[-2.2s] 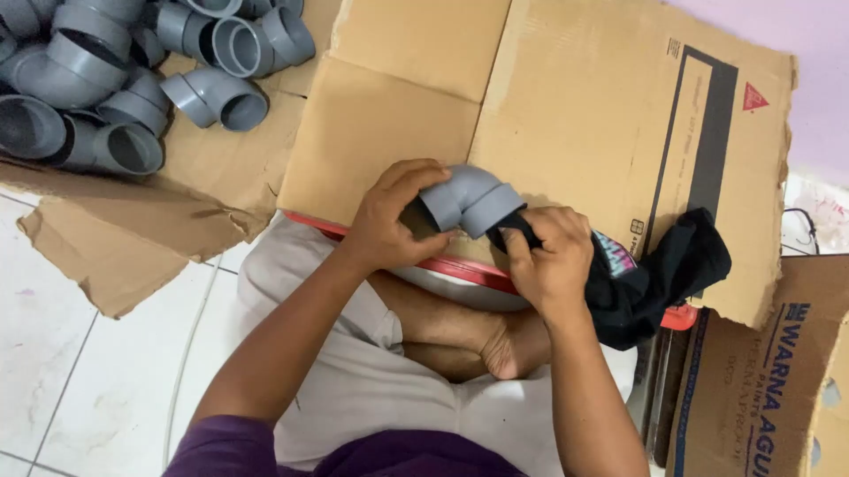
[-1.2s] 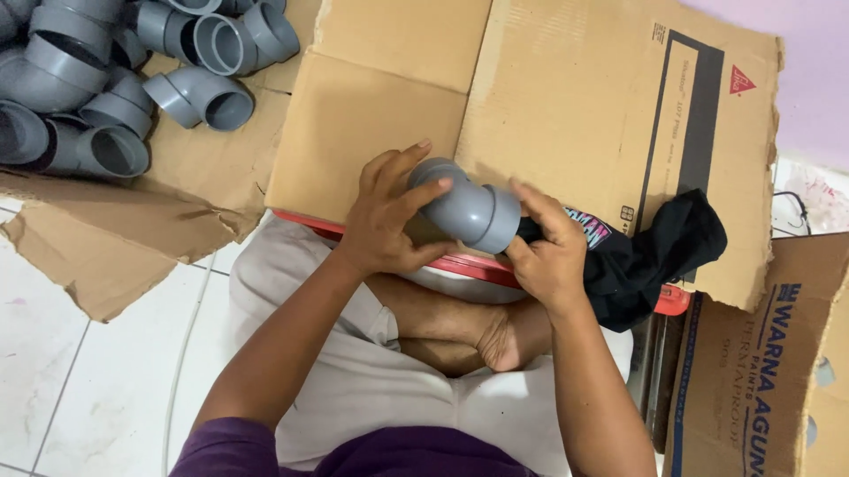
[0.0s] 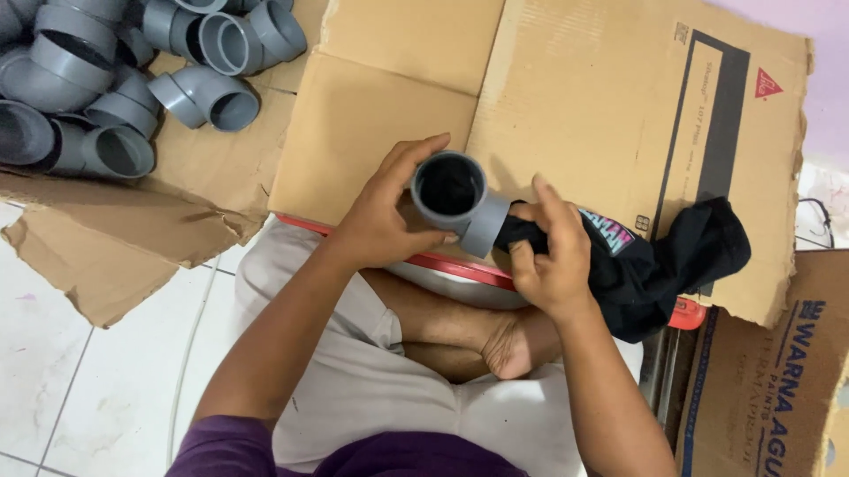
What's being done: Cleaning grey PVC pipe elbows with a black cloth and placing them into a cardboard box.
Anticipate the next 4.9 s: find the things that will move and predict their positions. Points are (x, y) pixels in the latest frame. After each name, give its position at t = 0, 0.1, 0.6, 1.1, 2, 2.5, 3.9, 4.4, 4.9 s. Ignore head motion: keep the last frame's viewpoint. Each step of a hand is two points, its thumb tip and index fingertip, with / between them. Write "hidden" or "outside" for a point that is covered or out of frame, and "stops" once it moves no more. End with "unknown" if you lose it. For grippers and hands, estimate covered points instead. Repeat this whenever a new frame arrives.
grey PVC pipe elbow: (459, 203) (455, 211) (453, 207) (407, 171) (435, 187) (434, 184) (434, 190) (437, 194) (447, 203)
black cloth with colorful print: (642, 270) (644, 269) (638, 266) (647, 250) (629, 258) (626, 254) (620, 253) (624, 256) (626, 259)
left hand: (455, 236)/(447, 135) (440, 235)/(444, 153) (451, 233)/(437, 176) (416, 199)/(370, 145) (447, 237)/(448, 182) (451, 251)/(448, 188) (450, 259)/(445, 196) (448, 260)/(435, 191) (449, 263)/(445, 209)
right hand: (524, 230)/(541, 178) (526, 230)/(555, 171) (523, 214)/(531, 186) (546, 228)/(536, 213) (523, 231)/(518, 240) (478, 244)/(472, 215) (442, 259)/(458, 221) (491, 238)/(499, 227) (463, 285)/(454, 249)

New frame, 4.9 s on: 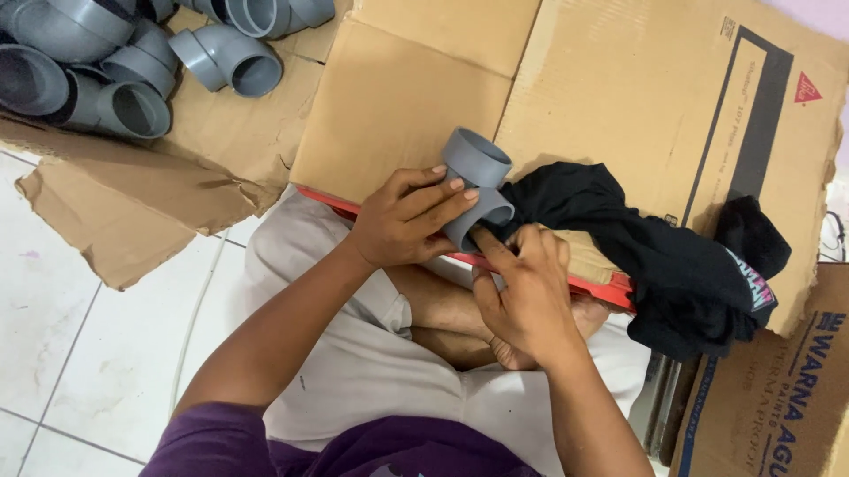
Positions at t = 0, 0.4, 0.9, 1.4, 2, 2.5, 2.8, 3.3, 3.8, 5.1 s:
grey PVC pipe elbow: (475, 189) (463, 190) (462, 192) (464, 202) (465, 203) (466, 202) (466, 201) (468, 198) stops
black cloth with colorful print: (655, 258) (658, 258) (660, 262) (666, 262) (670, 263) (660, 269) (659, 268) (659, 262) (670, 269) (670, 266)
left hand: (471, 251)/(474, 195) (472, 250)/(477, 195) (462, 246)/(443, 179) (463, 231)/(470, 177) (472, 245)/(447, 202) (468, 241)/(444, 206) (466, 239)/(445, 207) (461, 235)/(449, 206) (462, 236)/(460, 192) (465, 231)/(466, 195)
right hand: (482, 274)/(477, 237) (500, 236)/(490, 222) (485, 251)/(479, 242) (516, 230)/(510, 217) (528, 237)/(505, 215) (500, 258)/(482, 231) (498, 265)/(479, 237) (506, 252)/(497, 225) (555, 260)/(563, 234) (504, 231)/(507, 203)

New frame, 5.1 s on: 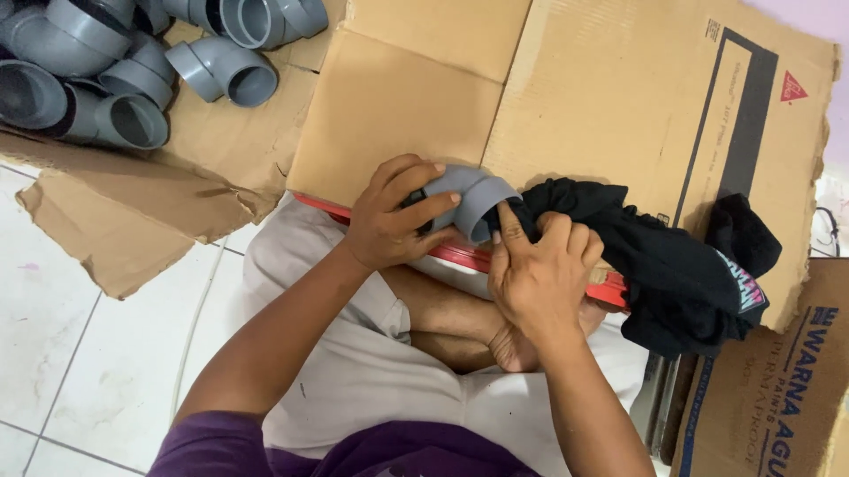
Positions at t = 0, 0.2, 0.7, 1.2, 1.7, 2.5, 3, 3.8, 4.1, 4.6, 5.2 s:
right hand: (500, 234)/(502, 206) (508, 232)/(498, 212) (512, 259)/(492, 245) (491, 229)/(495, 225) (522, 217)/(507, 214) (491, 237)/(492, 226) (491, 227)/(490, 221) (489, 231)/(494, 231) (497, 234)/(494, 212) (487, 246)/(489, 224) (517, 249)/(512, 236)

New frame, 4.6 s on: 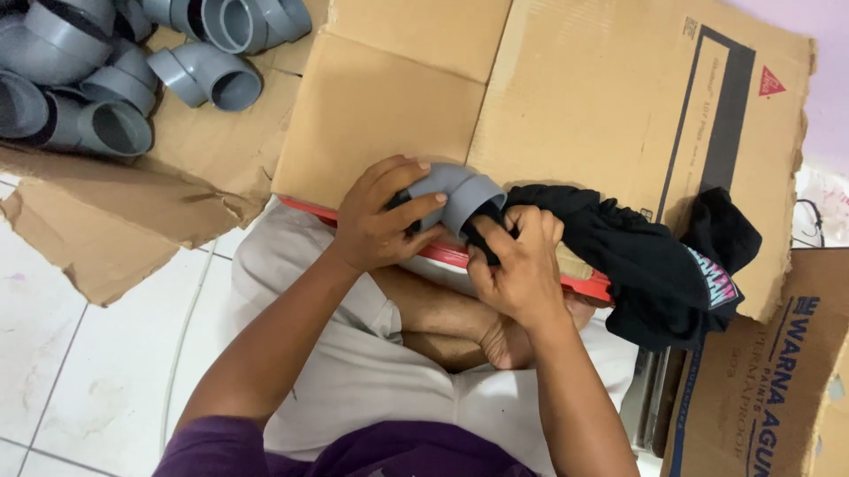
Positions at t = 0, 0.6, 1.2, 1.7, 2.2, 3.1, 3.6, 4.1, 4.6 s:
left hand: (448, 227)/(447, 197) (452, 228)/(449, 195) (449, 227)/(446, 197) (446, 226)/(448, 198) (441, 224)/(442, 209) (451, 231)/(454, 160) (458, 234)/(472, 180) (464, 248)/(467, 190) (452, 245)/(440, 172)
right hand: (472, 247)/(474, 224) (502, 248)/(496, 236) (488, 256)/(482, 240) (451, 250)/(442, 225) (476, 210)/(469, 179) (526, 198)/(524, 163) (502, 212)/(500, 185) (484, 231)/(486, 193) (459, 238)/(449, 229)

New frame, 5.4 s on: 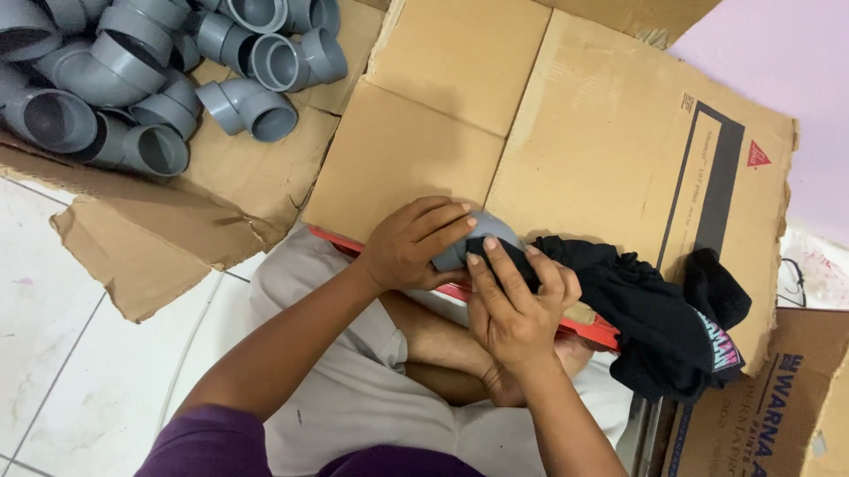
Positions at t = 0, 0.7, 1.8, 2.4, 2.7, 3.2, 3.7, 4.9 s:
left hand: (479, 282)/(479, 222) (475, 279)/(476, 211) (473, 279)/(479, 205) (487, 282)/(483, 201) (488, 274)/(486, 200) (482, 279)/(479, 201) (485, 274)/(478, 226) (480, 260)/(485, 218)
right hand: (483, 279)/(464, 259) (538, 248)/(523, 225) (481, 312)/(476, 266) (525, 259)/(515, 214) (482, 317)/(483, 273) (475, 273)/(478, 223) (497, 298)/(519, 237) (456, 300)/(476, 245)

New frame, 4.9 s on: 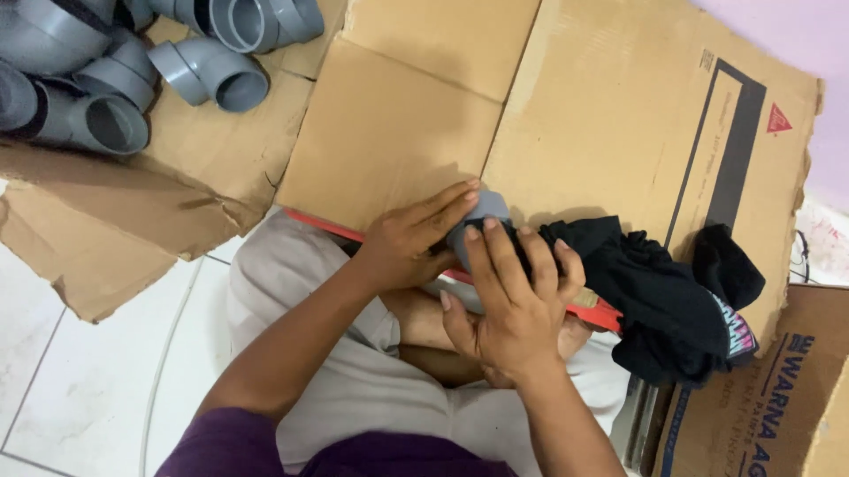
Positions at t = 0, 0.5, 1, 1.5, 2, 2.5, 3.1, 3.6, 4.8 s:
grey PVC pipe elbow: (483, 228) (492, 239) (503, 233) (505, 235) (498, 235) (497, 228) (492, 221) (497, 219) (490, 220)
black cloth with colorful print: (655, 291) (663, 300) (667, 300) (668, 298) (659, 292) (664, 298) (660, 295) (672, 298) (664, 295)
left hand: (474, 244)/(479, 199) (476, 251)/(477, 191) (488, 262)/(478, 185) (489, 266)/(487, 196) (486, 274)/(489, 207) (491, 266)/(489, 196) (491, 253)/(493, 187) (481, 243)/(493, 208) (495, 289)/(501, 217)
right hand: (447, 291)/(469, 230) (492, 296)/(525, 231) (520, 292)/(513, 280) (521, 281)/(523, 265) (468, 296)/(478, 258) (539, 272)/(559, 217) (487, 293)/(490, 268) (522, 283)/(547, 227) (469, 317)/(477, 275)

